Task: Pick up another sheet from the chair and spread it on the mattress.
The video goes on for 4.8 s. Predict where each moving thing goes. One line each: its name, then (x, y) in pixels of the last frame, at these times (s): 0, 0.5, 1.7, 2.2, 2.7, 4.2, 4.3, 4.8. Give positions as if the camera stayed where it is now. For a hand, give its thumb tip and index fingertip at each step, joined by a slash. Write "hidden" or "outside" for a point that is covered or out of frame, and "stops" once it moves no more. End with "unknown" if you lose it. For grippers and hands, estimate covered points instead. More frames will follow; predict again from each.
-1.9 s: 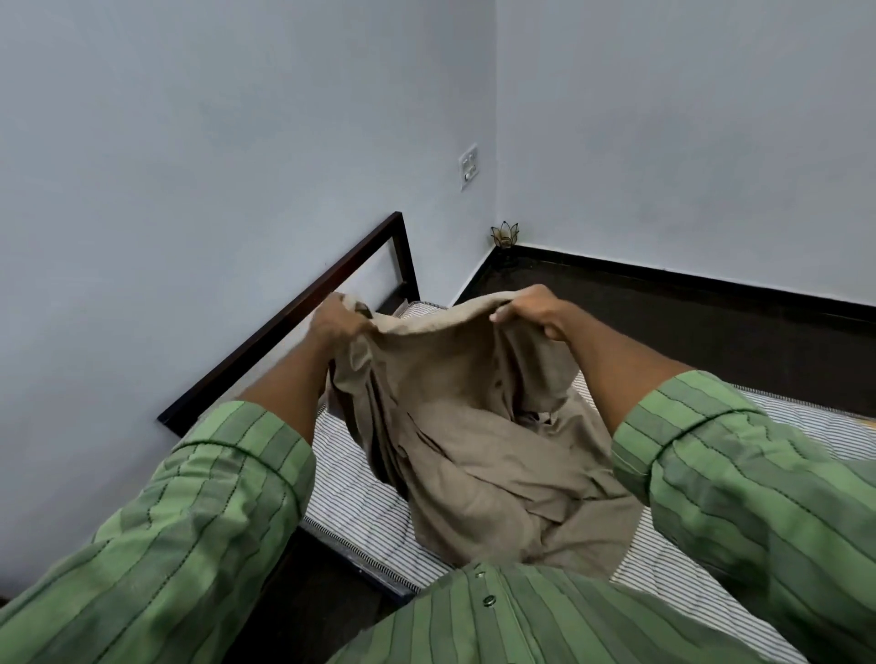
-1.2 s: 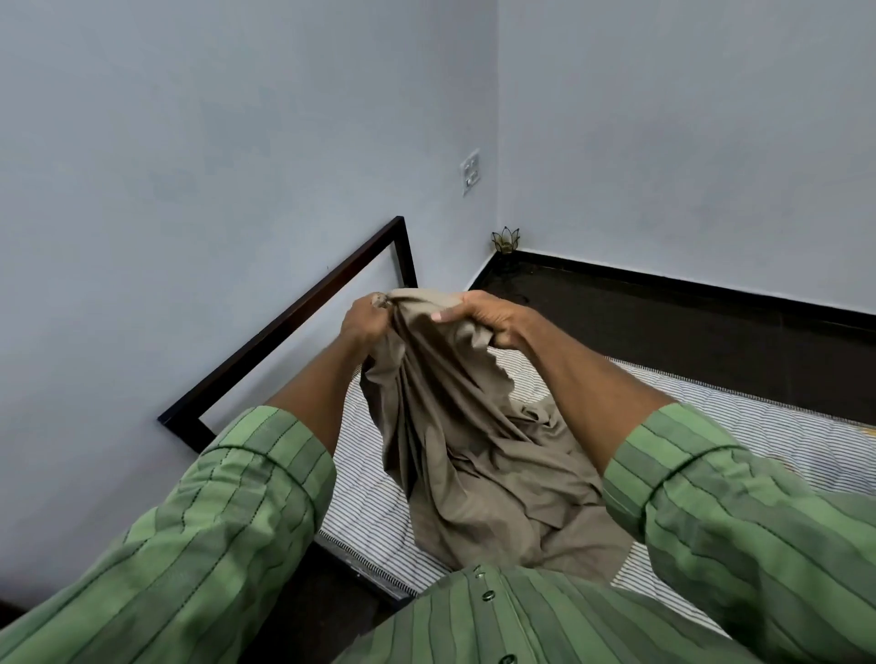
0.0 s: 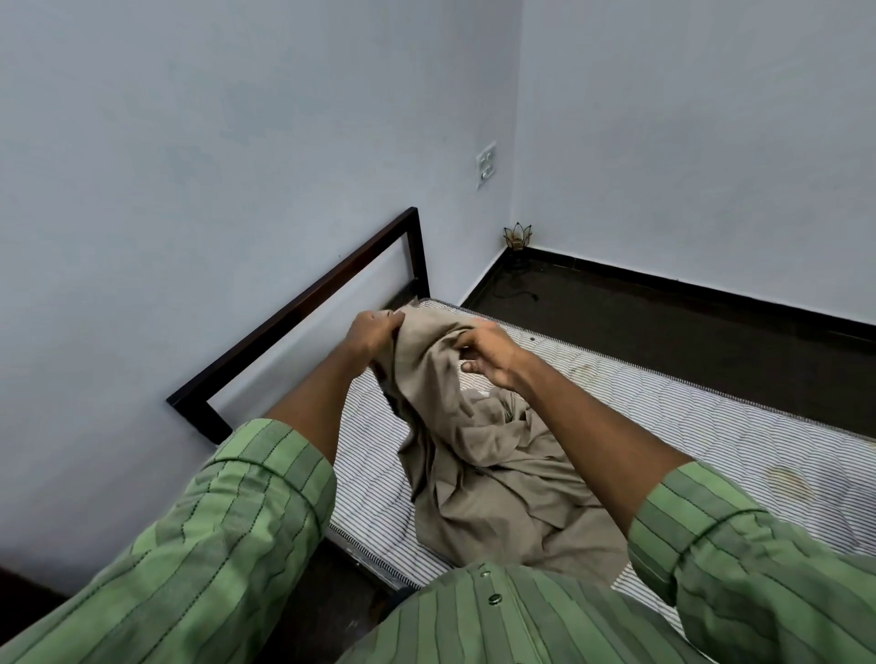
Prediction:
beige striped bedsheet: (486, 452) (483, 470) (422, 365) (454, 370) (452, 405) (421, 398) (421, 402) (426, 418)
left hand: (407, 312)/(398, 333) (430, 334)/(417, 348) (350, 343)/(348, 347) (378, 374)/(378, 379) (322, 444)/(320, 446) (341, 435)/(345, 421) (348, 463)/(349, 447) (348, 477)/(340, 477)
right hand: (458, 350)/(449, 338) (453, 366)/(460, 366) (410, 269)/(434, 254) (393, 370)/(396, 380) (363, 442)/(369, 442) (350, 470)/(357, 461) (359, 459)/(363, 457) (372, 499)/(385, 480)

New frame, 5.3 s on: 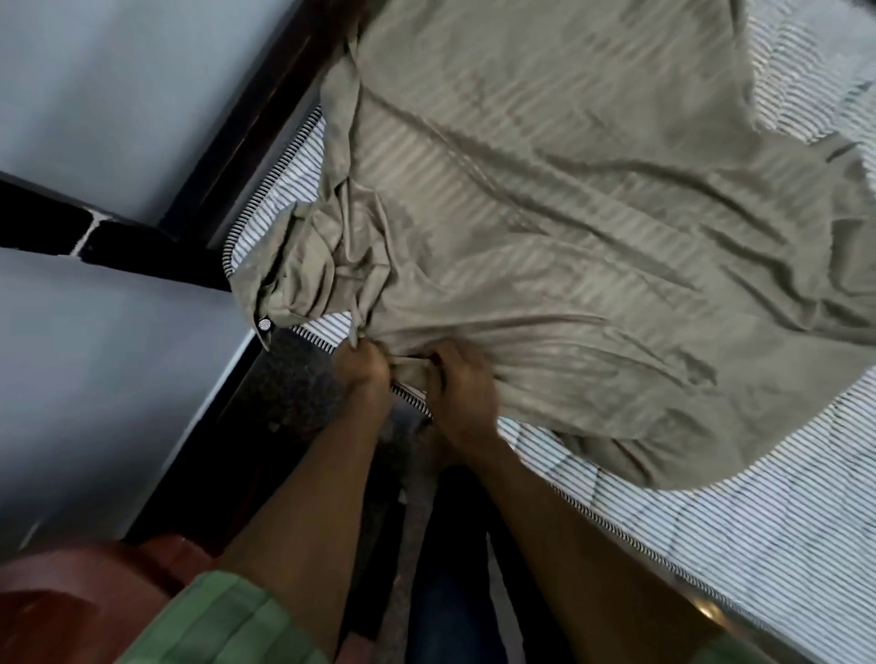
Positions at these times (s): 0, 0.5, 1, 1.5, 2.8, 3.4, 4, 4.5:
beige striped bedsheet: (561, 233) (570, 227) (633, 224) (622, 194) (643, 264) (684, 284) (673, 290) (701, 287)
left hand: (354, 338)/(357, 351) (611, 400)/(617, 365) (766, 439)/(757, 364) (646, 280)/(636, 273) (651, 394)/(611, 378) (694, 437)/(681, 382) (562, 403)/(543, 372) (829, 358)/(843, 315)
right hand: (429, 368)/(429, 365) (666, 375)/(679, 368) (795, 390)/(801, 389) (702, 347)/(708, 337) (786, 410)/(804, 427) (866, 460)/(859, 451) outside (857, 389)/(875, 372)

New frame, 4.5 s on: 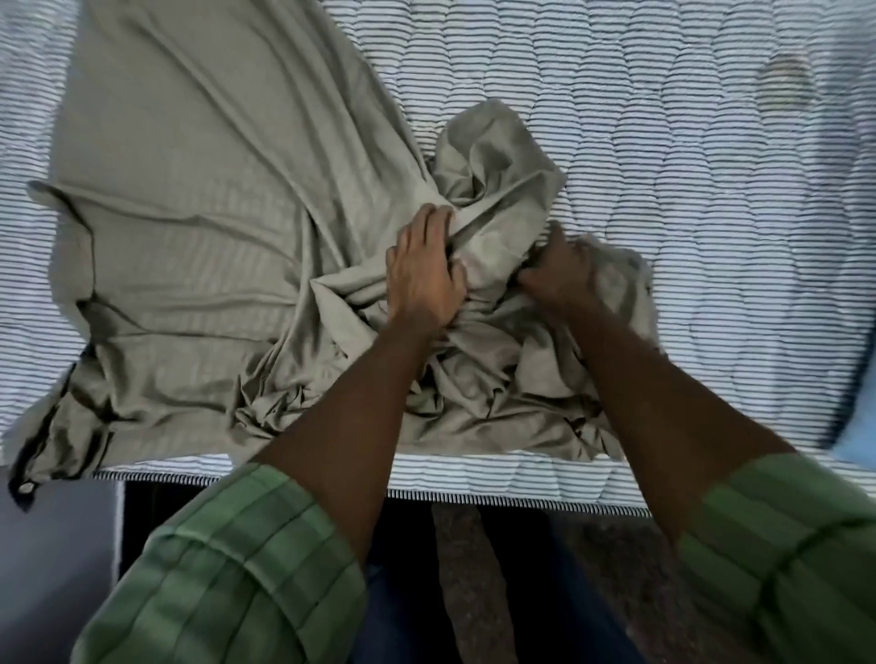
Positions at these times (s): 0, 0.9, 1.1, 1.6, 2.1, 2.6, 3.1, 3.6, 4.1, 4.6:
beige striped bedsheet: (315, 260) (291, 222) (364, 274) (335, 256) (334, 256) (357, 243) (349, 207) (384, 211) (393, 212) (412, 213)
left hand: (456, 260)/(447, 216) (394, 221)/(402, 201) (393, 189)/(408, 129) (314, 167)/(326, 151) (332, 182)/(322, 154) (364, 118)/(356, 81) (480, 205)/(480, 191) (467, 174)/(466, 193) (534, 250)/(501, 218) (543, 244)/(521, 221)
right hand: (516, 268)/(548, 236) (505, 183)/(526, 192) (431, 251)/(438, 234) (444, 205)/(446, 190) (501, 154)/(535, 105) (437, 78)/(444, 73) (547, 210)/(589, 215) (592, 176)/(594, 181) (587, 256)/(577, 252) (572, 263)/(567, 251)

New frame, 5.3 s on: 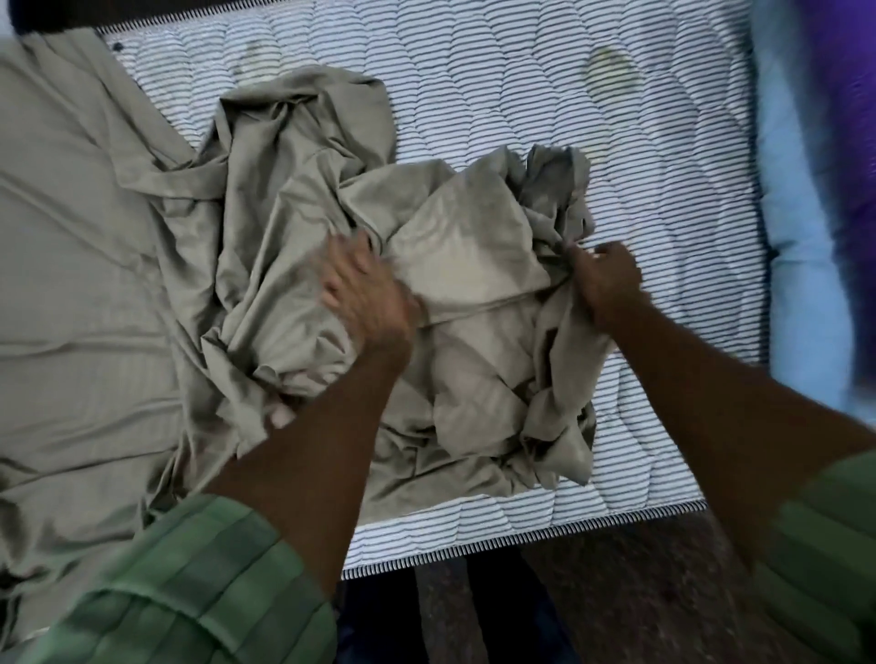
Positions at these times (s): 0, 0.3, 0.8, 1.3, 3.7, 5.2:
beige striped bedsheet: (281, 301) (289, 317) (311, 354) (372, 361) (448, 370) (464, 331)
left hand: (379, 273)/(354, 243) (488, 365)/(480, 353) (493, 392)/(481, 379) (432, 394)/(437, 387) (526, 456)/(502, 448) (595, 313)/(579, 314)
right hand: (566, 236)/(578, 263) (539, 351)/(525, 354) (641, 369)/(587, 367) unknown

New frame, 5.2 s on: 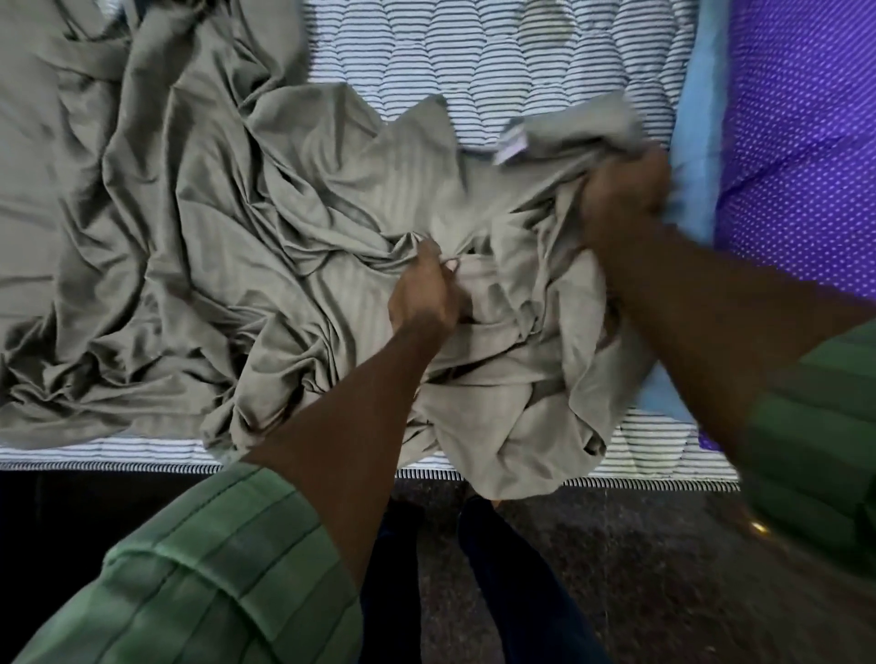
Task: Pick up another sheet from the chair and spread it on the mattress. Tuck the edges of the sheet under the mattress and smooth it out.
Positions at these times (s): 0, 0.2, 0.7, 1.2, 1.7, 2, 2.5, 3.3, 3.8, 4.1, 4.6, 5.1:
beige striped bedsheet: (301, 246) (309, 247) (192, 250) (16, 262) outside outside outside outside outside outside outside outside
left hand: (447, 260)/(437, 260) (464, 262)/(462, 231) (276, 308)/(291, 289) outside outside outside outside outside outside outside outside outside

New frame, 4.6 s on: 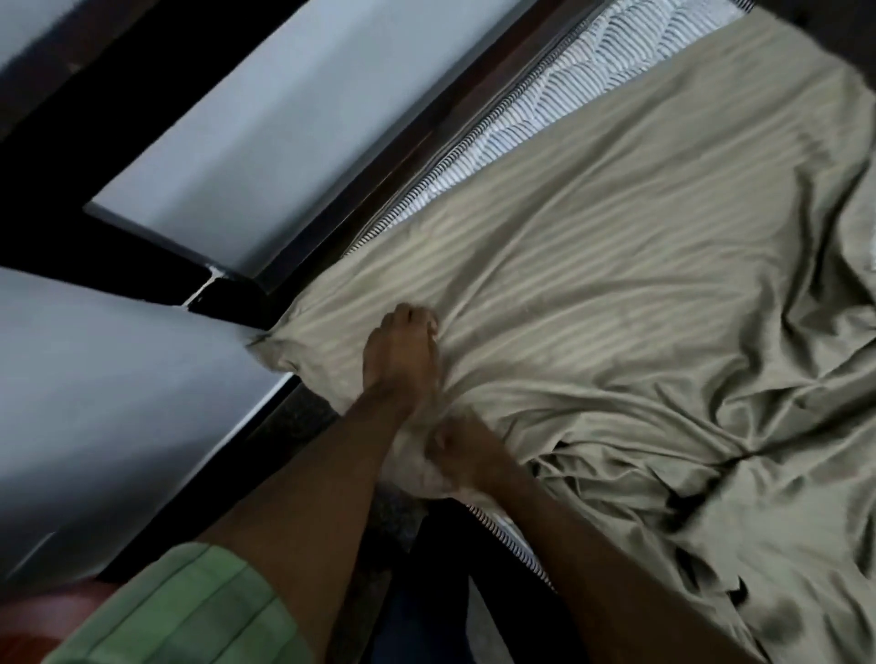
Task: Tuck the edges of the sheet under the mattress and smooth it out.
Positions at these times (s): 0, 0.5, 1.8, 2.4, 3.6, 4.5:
beige striped bedsheet: (643, 329) (563, 324) (606, 226) (616, 198) (693, 214) (730, 260)
left hand: (430, 331)/(429, 322) (427, 246)/(414, 228) (564, 79)/(557, 46) (609, 63)/(625, 38) (759, 124)/(782, 75) (741, 160)/(742, 136)
right hand: (430, 443)/(442, 463) (472, 209)/(474, 184) (618, 46)/(618, 40) (674, 13)/outside (819, 100)/(808, 138) (778, 148)/(789, 169)

